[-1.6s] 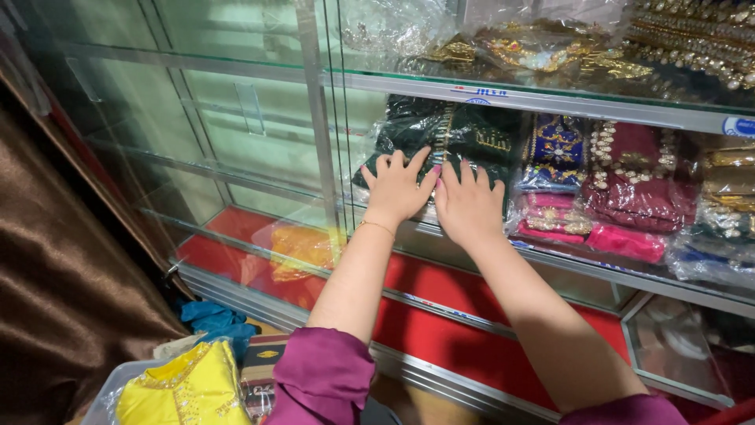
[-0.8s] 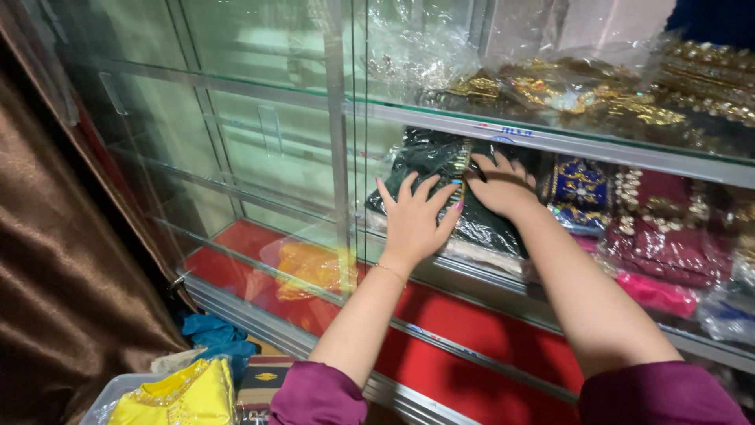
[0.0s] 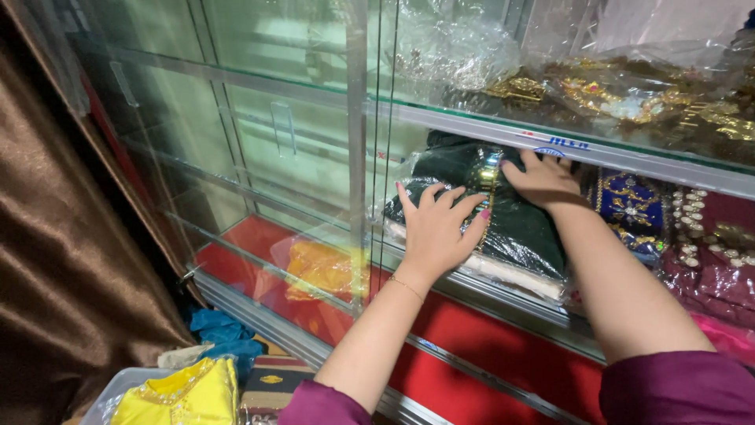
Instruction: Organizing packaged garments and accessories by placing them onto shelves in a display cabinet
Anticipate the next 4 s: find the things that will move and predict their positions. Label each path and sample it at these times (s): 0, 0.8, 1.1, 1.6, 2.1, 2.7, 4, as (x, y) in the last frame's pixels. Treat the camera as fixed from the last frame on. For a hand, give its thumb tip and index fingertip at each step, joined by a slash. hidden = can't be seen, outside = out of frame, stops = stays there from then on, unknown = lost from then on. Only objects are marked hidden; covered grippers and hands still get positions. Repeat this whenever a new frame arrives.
stack of plastic-wrapped dark green embroidered and cream garments: (484, 207) (481, 204) (484, 204) (486, 203) (475, 198) (463, 200) (455, 192)
left hand: (482, 215)/(484, 201) (475, 212)/(471, 203) (504, 255)/(494, 212) (513, 281)/(533, 229) (497, 258)/(521, 233) (473, 283)/(501, 226) (457, 267)/(477, 224)
right hand: (506, 163)/(520, 149) (496, 201)/(499, 183) (514, 207)/(514, 197) (566, 216)/(563, 204) (565, 207)/(570, 194) (522, 194)/(520, 208) (520, 148)/(529, 155)

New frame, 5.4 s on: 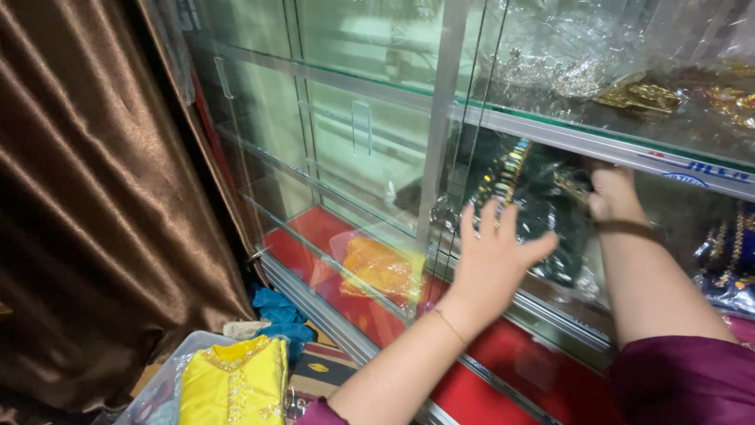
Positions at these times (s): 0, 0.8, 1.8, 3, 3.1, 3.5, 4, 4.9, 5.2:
stack of plastic-wrapped dark green embroidered and cream garments: (510, 198) (493, 196) (476, 186) (469, 181) (465, 178) (459, 181) (445, 177) (434, 164) (427, 169)
left hand: (526, 238)/(549, 236) (525, 260)/(522, 244) (522, 275)/(541, 242) (516, 260)/(524, 236) (507, 254)/(513, 218) (515, 245)/(514, 236) (503, 245)/(499, 242) (495, 221)/(491, 217) (496, 223)/(502, 205)
right hand: (583, 150)/(590, 143) (567, 151)/(568, 146) (544, 133)/(566, 138) (530, 161)/(568, 180) (526, 164)/(568, 184) (512, 164)/(563, 182) (553, 141)/(579, 159) (519, 142)/(550, 158) (500, 152)/(539, 153)

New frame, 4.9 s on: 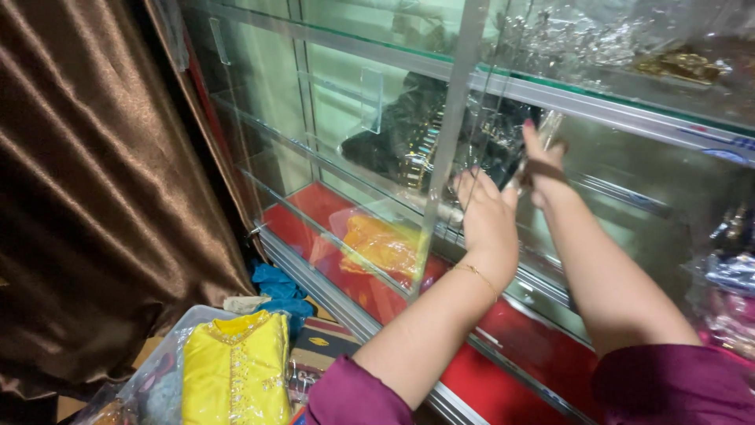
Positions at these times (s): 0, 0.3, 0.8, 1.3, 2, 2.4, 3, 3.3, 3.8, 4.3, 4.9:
stack of plastic-wrapped dark green embroidered and cream garments: (436, 142) (429, 147) (420, 139) (430, 131) (436, 135) (438, 137) (444, 141) (439, 140) (446, 141) (453, 143) (435, 190)
left hand: (502, 202)/(497, 198) (502, 205)/(509, 186) (489, 200)/(481, 189) (496, 204)/(488, 191) (503, 228)/(492, 189) (512, 254)/(516, 228) (495, 255)/(500, 220) (499, 259)/(504, 225) (491, 252)/(498, 231) (492, 264)/(513, 228) (286, 365)/(291, 311)
right hand: (527, 120)/(558, 138) (505, 131)/(546, 134) (515, 104)/(568, 126) (513, 103)/(541, 97) (485, 115)/(493, 91) (424, 151)/(416, 124) (420, 138)/(431, 129) (428, 138)/(427, 129) (511, 196)/(511, 192) (511, 197)/(513, 189) (422, 307)/(413, 272)

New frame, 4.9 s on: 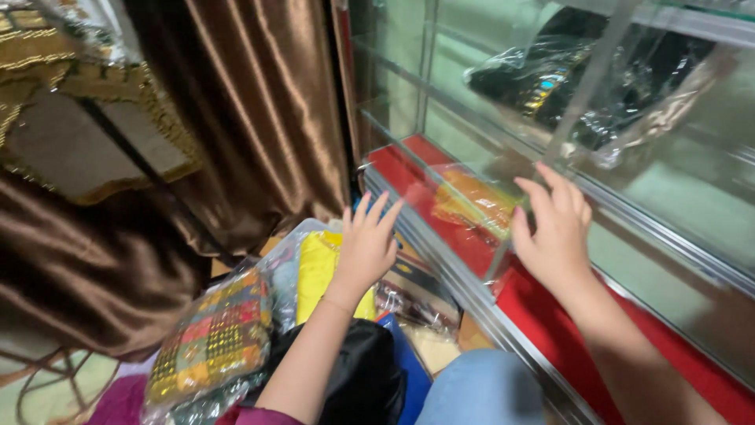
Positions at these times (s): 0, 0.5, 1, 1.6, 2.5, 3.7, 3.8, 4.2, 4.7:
black satin cloth: (348, 372) (348, 372) (312, 423) outside (306, 420) (261, 371) (263, 381) (277, 376) (248, 387)
left hand: (390, 242)/(402, 201) (325, 335)/(329, 299) (349, 415)/(333, 380) outside/(341, 417) (300, 357)/(302, 340) outside outside outside outside
right hand: (517, 212)/(517, 180) (402, 300)/(381, 285) (381, 369)/(356, 357) (365, 400)/(344, 398) (324, 423)/(343, 341) (305, 338)/(308, 308) (301, 358)/(307, 326) (326, 382)/(322, 337) outside/(243, 404)

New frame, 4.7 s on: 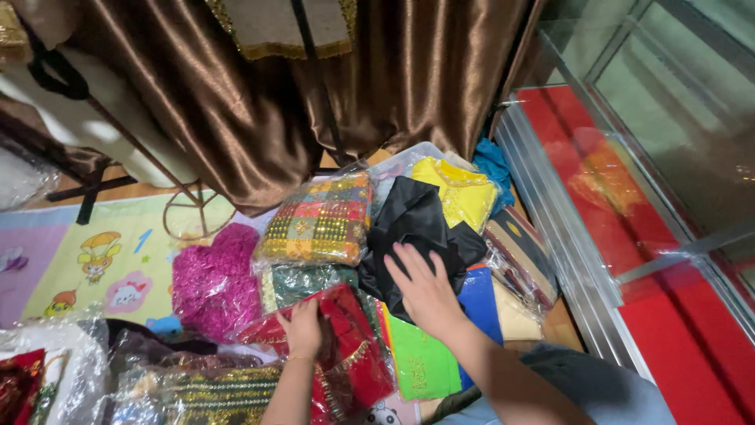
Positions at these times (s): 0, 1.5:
plastic-wrapped red garment with gold trim: (333, 348) (379, 305)
left hand: (326, 314)/(321, 311) (401, 274)/(404, 265)
right hand: (406, 292)/(390, 257) (408, 287)/(416, 255)

